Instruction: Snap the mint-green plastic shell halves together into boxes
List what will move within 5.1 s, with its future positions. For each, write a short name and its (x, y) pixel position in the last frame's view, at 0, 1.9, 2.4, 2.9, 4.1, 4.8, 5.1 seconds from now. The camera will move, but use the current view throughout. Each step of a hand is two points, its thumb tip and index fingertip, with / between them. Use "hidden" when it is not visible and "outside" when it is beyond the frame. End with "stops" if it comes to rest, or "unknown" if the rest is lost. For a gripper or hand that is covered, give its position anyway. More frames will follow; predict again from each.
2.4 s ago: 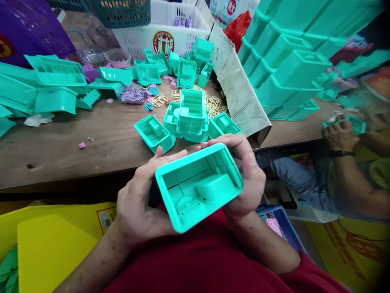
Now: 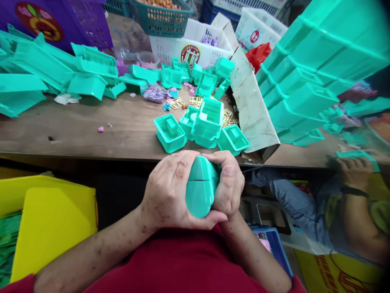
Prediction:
mint-green two-piece box: (201, 186) hidden hidden hidden hidden (289, 140) (289, 140)
mint-green deep shell half: (21, 92) (21, 92) (21, 92) (13, 92) hidden (160, 141) (172, 158)
mint-green shell half with rounded tab: hidden hidden hidden hidden (199, 22) (200, 113) (201, 150)
left hand: (227, 218)/(203, 155) (176, 159)/(179, 148) (57, 112)/(43, 104) outside/(2, 95) unknown

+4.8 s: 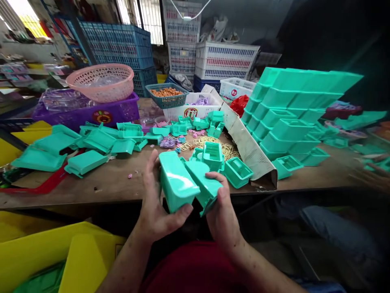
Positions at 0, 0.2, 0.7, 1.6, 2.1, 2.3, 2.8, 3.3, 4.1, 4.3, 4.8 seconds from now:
mint-green deep shell half: (177, 181) (188, 193) (189, 191) (189, 188) (191, 190) (188, 193) (193, 205) (194, 202) (198, 204) (203, 209) (211, 218)
mint-green shell half with rounded tab: (204, 158) (208, 184) (210, 182) (211, 180) (213, 181) (210, 184) (206, 185) (196, 177) (196, 179) (201, 184) (210, 196)
left hand: (195, 205)/(159, 153) (207, 221)/(170, 159) (213, 220)/(176, 158) (209, 211)/(181, 156) (210, 221)/(177, 158) unknown

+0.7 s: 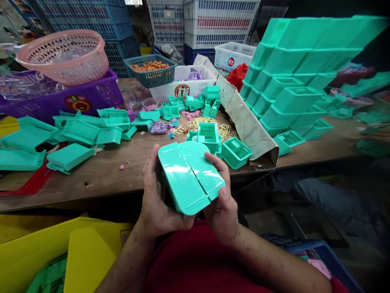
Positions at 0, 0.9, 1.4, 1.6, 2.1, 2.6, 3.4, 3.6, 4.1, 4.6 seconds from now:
mint-green deep shell half: (181, 181) (181, 177) (185, 178) (180, 183) (187, 195) (188, 191) (192, 193) (198, 198) (208, 206) (212, 203)
mint-green shell half with rounded tab: (204, 168) (205, 166) (208, 167) (204, 172) (200, 173) (188, 165) (188, 167) (194, 171) (205, 184) (204, 182)
left hand: (208, 211)/(158, 145) (205, 201)/(166, 141) (206, 210)/(163, 144) unknown
right hand: (215, 184)/(202, 157) (216, 184)/(201, 157) (217, 185)/(205, 160) (213, 196)/(204, 163) (219, 186)/(199, 155) (195, 236)/(196, 155) (206, 228)/(199, 159) (206, 245)/(207, 152) (217, 200)/(199, 173) (233, 192)/(206, 169)

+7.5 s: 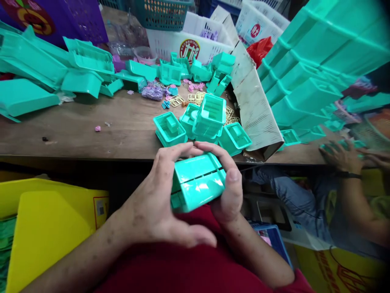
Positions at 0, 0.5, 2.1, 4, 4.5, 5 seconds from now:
mint-green deep shell half: (200, 191) (209, 188) (234, 194) hidden hidden (342, 137)
mint-green shell half with rounded tab: (196, 167) (205, 162) (217, 166) hidden hidden (342, 131)
mint-green deep shell half: (82, 83) (82, 83) (82, 83) (69, 76) (78, 87) (94, 108)
mint-green shell half with rounded tab: hidden hidden hidden (213, 71) (217, 71) (204, 44)
left hand: (211, 232)/(198, 147) (218, 215)/(199, 148) (220, 224)/(197, 161) (78, 88)/(70, 93) unknown
right hand: (229, 173)/(201, 148) (250, 166)/(219, 155) (198, 241)/(222, 157) (219, 74)/(224, 69) (222, 62)/(229, 60) (217, 54)/(236, 31)

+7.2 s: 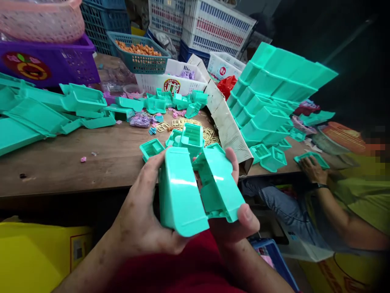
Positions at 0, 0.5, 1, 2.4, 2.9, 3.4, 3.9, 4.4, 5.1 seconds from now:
mint-green deep shell half: (188, 194) (190, 197) (177, 184) (161, 192) (185, 208) (165, 194) (176, 185) (179, 184) (172, 182)
mint-green shell half with rounded tab: (221, 182) (216, 188) (202, 178) (171, 165) (182, 174) (177, 165) (196, 175) (200, 177) (193, 178)
right hand: (228, 217)/(228, 149) (217, 216)/(223, 151) (213, 199)/(205, 143) (154, 231)/(180, 164) (241, 204)/(192, 166) (204, 216)/(185, 154) (200, 182)/(194, 157) (201, 188)/(195, 159) (155, 232)/(199, 143)

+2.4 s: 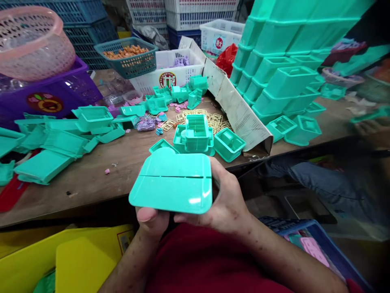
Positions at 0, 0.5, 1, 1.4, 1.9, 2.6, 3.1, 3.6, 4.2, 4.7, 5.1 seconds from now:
mint-green deep shell half: (171, 194) (196, 207) (173, 196) (183, 185) (185, 183) (178, 182) (196, 223) (183, 188) (187, 193) (219, 205) (211, 195)
mint-green shell half with rounded tab: (175, 164) (186, 173) (179, 165) (201, 171) (205, 173) (200, 174) (208, 187) (181, 162) (177, 162) (200, 179) (194, 172)
left hand: (135, 212)/(155, 159) (208, 262)/(159, 171) (127, 196)/(168, 154) (205, 229)/(164, 148) (208, 215)/(175, 145) (153, 177)/(162, 148) (182, 233)/(185, 154) (180, 210)/(164, 158) (190, 217)/(154, 167) (227, 232)/(179, 165) (220, 226)/(174, 160)
right hand: (169, 234)/(186, 162) (255, 199)/(197, 162) (213, 217)/(188, 150) (207, 178)/(196, 151) (208, 184)/(197, 154) (168, 236)/(200, 136) (185, 274)/(199, 149) (184, 224)/(186, 161) (203, 248)/(185, 158) (267, 159)/(213, 163) (276, 158)/(204, 156)

